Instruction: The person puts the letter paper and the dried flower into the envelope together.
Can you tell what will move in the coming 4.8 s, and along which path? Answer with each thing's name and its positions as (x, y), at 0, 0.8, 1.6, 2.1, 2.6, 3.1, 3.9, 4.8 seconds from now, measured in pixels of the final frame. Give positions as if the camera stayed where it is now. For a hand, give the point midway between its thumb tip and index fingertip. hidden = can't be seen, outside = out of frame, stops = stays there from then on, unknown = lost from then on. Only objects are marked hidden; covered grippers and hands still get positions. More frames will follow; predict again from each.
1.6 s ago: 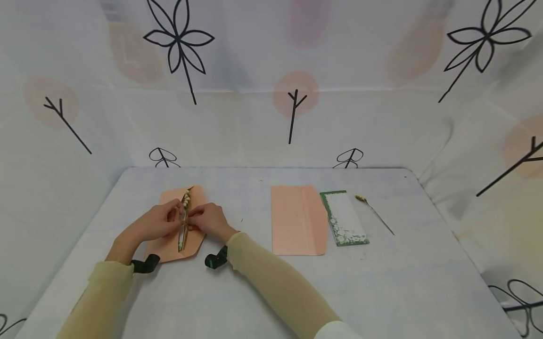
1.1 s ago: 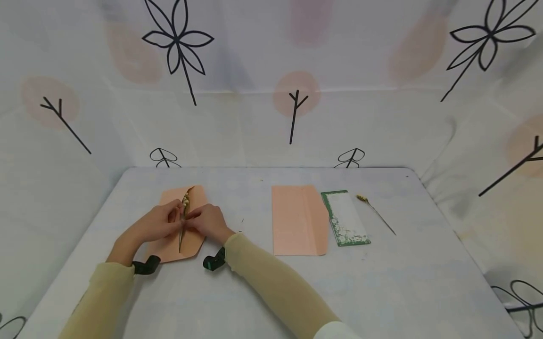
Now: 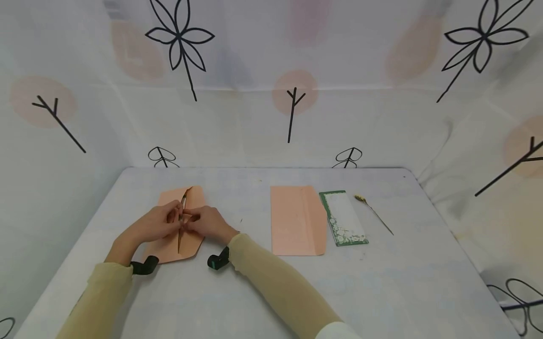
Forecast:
right hand: (191, 218) (196, 215) (199, 217) (199, 218) (201, 220) (201, 219) (230, 207) (266, 199)

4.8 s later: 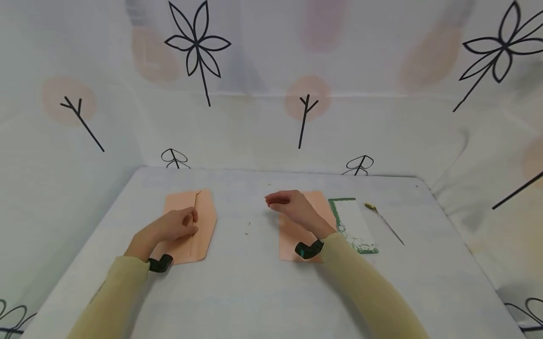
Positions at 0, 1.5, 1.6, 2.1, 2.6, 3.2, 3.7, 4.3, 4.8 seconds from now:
left hand: (202, 226) (209, 224) (212, 223) (250, 230) (285, 234) (309, 226) (319, 224) stops
right hand: (276, 204) (333, 229) (334, 233) (331, 244) (328, 247) stops

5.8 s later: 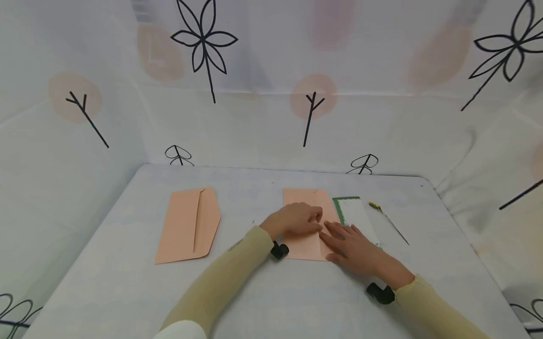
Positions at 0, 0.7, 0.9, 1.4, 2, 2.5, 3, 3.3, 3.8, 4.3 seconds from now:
right hand: (331, 247) (352, 233) (364, 227) (372, 226) (368, 230) (370, 228) (372, 227) (375, 227) (379, 226) (381, 225)

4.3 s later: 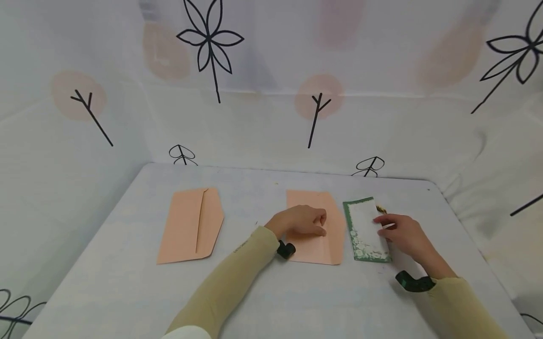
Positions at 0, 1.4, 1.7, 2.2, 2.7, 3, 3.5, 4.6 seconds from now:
green-bordered letter paper: (367, 229) (370, 216) (360, 218) (346, 225) (342, 226) (338, 227) (337, 228) (335, 230)
right hand: (386, 228) (393, 216) (384, 218) (367, 224) (360, 224) (356, 224) (355, 226) (349, 228)

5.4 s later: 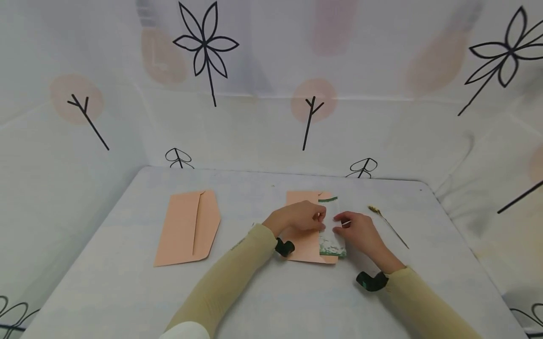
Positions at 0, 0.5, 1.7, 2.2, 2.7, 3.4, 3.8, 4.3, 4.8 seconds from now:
right hand: (343, 226) (339, 226) (338, 221) (339, 219) (339, 220) (335, 218) (334, 218) (335, 220) (362, 220)

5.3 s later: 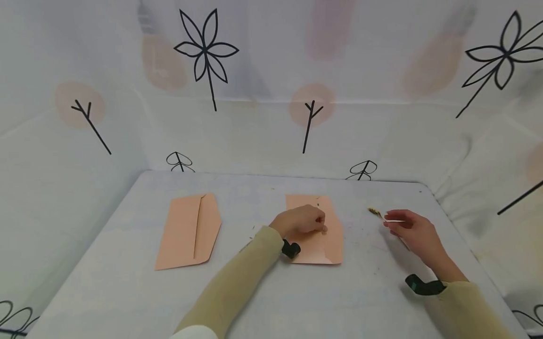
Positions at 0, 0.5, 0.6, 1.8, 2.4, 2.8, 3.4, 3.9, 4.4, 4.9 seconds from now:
yellow dried flower: (388, 225) (388, 225) (388, 225) (382, 227) (383, 227) (379, 223) (369, 222) (355, 222) (340, 219) (327, 222)
right hand: (395, 220) (402, 221) (402, 222) (399, 234) (398, 232) (392, 228) (379, 225) (364, 225) (348, 225) (336, 224)

